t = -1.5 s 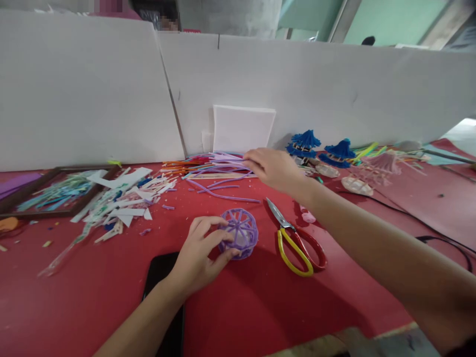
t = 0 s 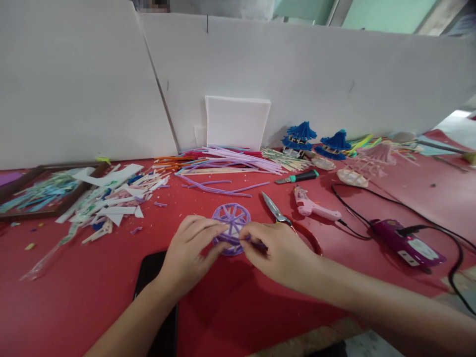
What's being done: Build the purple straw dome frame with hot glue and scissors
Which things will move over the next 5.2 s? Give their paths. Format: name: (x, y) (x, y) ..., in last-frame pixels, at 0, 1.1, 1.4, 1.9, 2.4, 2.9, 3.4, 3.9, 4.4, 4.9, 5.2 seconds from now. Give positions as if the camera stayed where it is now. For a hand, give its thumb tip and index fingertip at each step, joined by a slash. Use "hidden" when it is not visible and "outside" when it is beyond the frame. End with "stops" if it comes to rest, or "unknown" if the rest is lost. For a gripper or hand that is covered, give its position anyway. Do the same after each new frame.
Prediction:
purple dome frame: (231, 228) (230, 229) (231, 227) (234, 228) (228, 222) (226, 223) (226, 225) (228, 226) (224, 225) (223, 225) (219, 224)
long purple pipe cleaner: (254, 245) (272, 198) (272, 202) (264, 229) (257, 253) (255, 206) (237, 231) (233, 237) (228, 238) (229, 236) (240, 261)
left hand: (226, 240)/(229, 231) (222, 239)/(231, 241) (217, 238)/(228, 239) (221, 240)/(230, 238) (226, 240)/(205, 201) (228, 239)/(207, 208) (225, 239)/(214, 223) (222, 239)/(222, 232) (221, 239)/(222, 235) (217, 236)/(222, 236) (215, 235)/(217, 239)
right hand: (246, 243)/(240, 244) (261, 227)/(243, 242) (253, 235)/(242, 244) (255, 234)/(243, 239) (265, 264)/(257, 268) (277, 208)/(261, 207) (259, 229)/(245, 233) (252, 235)/(242, 240) (250, 237)/(234, 239) (249, 239)/(239, 242) (253, 288)/(253, 295)

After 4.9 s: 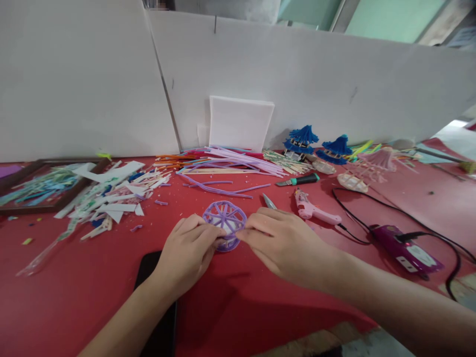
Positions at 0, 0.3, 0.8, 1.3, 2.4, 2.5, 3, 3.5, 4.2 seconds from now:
long purple pipe cleaner: (231, 237) (241, 262) (273, 268) (278, 259) (283, 263) (283, 262) (283, 269) stops
pink hot glue gun: (313, 209) (313, 209) (310, 207) (305, 199) (270, 240) (271, 242) (273, 241) (277, 237) (282, 229)
left hand: (218, 237)/(223, 236) (217, 235)/(219, 240) (215, 235)/(218, 243) (214, 234)/(217, 242) (213, 235)/(219, 245) stops
right hand: (251, 241)/(241, 243) (253, 289)/(253, 297) (324, 217)/(310, 205) (302, 208)/(302, 209) (278, 250)/(268, 237) (279, 252)/(269, 237) (278, 248)/(272, 239) (283, 242)/(281, 239) (287, 232)/(290, 232)

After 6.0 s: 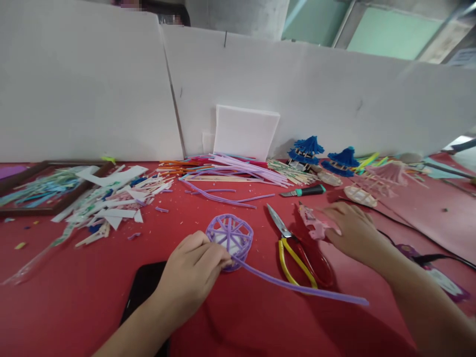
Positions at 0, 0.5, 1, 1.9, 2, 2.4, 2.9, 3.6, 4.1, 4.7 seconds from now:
long purple pipe cleaner: (296, 288) (262, 254) (253, 253) (250, 256) (250, 256) (251, 255) (251, 253) (281, 215) (247, 256) (243, 256)
left hand: (222, 252)/(227, 262) (218, 255)/(224, 265) (218, 254)/(223, 265) (220, 255)/(236, 254) (219, 254)/(235, 248) (219, 258)/(230, 255) (228, 261)/(232, 257) (229, 263)/(230, 270) (228, 260)/(238, 265) (209, 235)/(204, 235)
right hand: (329, 224)/(315, 211) (284, 246)/(272, 263) (282, 247)/(261, 259) (269, 253)/(255, 262) (267, 254)/(254, 262) (261, 258)/(253, 261) (260, 259)/(253, 264) (259, 257)/(241, 265) (270, 245)/(250, 258) (272, 242)/(247, 256)

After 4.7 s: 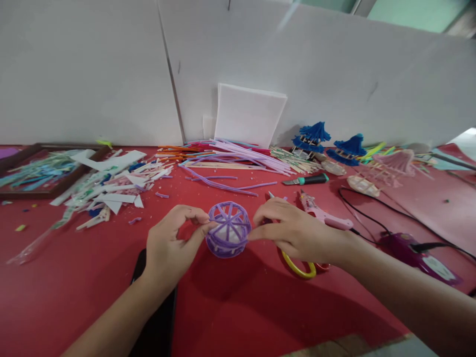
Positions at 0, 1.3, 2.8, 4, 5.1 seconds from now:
long purple pipe cleaner: (244, 241) (238, 244) (236, 249) (234, 249) (237, 246)
left hand: (210, 219)/(205, 219) (230, 248)/(222, 206) (228, 248)/(224, 229) (225, 249)/(228, 235) (228, 244)/(228, 249)
right hand: (274, 227)/(248, 241) (253, 237)/(243, 242) (245, 245)/(243, 251) (244, 244)/(239, 250) (248, 239)/(243, 242)

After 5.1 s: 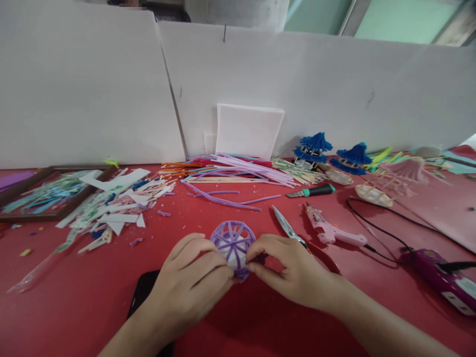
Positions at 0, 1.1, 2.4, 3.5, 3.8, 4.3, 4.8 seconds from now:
long purple pipe cleaner: (242, 272) (244, 272) (250, 244) (225, 241) (214, 226) stops
pink hot glue gun: (329, 231) (329, 231) (329, 231) (329, 231) (329, 228) (328, 223) (290, 237)
left hand: (231, 269)/(232, 275) (231, 269)/(239, 276) (232, 281)/(240, 275) (231, 294)/(244, 280) (228, 294)/(240, 277) (225, 289)/(238, 273) (219, 286)/(235, 278)
right hand: (253, 263)/(247, 267) (254, 265)/(251, 269) (231, 257)/(234, 262) (231, 244)/(225, 235) (273, 219)/(263, 200) (346, 237)/(333, 224) (317, 248)/(316, 245)

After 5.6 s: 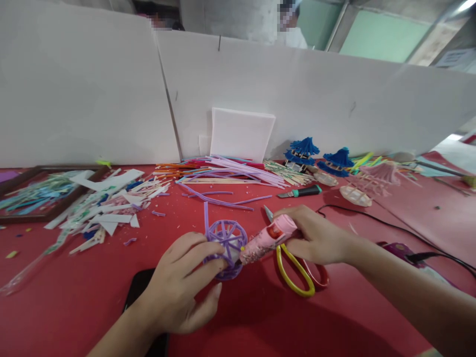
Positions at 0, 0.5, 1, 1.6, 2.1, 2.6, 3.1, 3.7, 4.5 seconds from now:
purple dome frame: (226, 249) (226, 249) (225, 249) (226, 249) (227, 249) (227, 250) (227, 249) (226, 249) (223, 236)
long purple pipe cleaner: (207, 224) (207, 224) (208, 222) (208, 223) (209, 223) (212, 222) (216, 223) (234, 222) (245, 219)
pink hot glue gun: (269, 238) (271, 235) (272, 232) (275, 228) (275, 226) (314, 227) (330, 240) stops
left hand: (212, 279)/(225, 270) (216, 281)/(227, 267) (218, 282)/(227, 267) (220, 283)/(227, 267) (221, 284)/(226, 266) (225, 274)/(230, 267) (226, 268)/(231, 267) (225, 266)/(228, 268) (219, 251)/(219, 246)
right hand: (294, 245)/(291, 242) (298, 242)/(290, 241) (298, 240)/(290, 239) (297, 236)/(289, 237) (297, 233)/(293, 234) (337, 230)/(318, 222) (292, 235)/(287, 237) (224, 236)/(224, 236) (232, 228)/(234, 233)

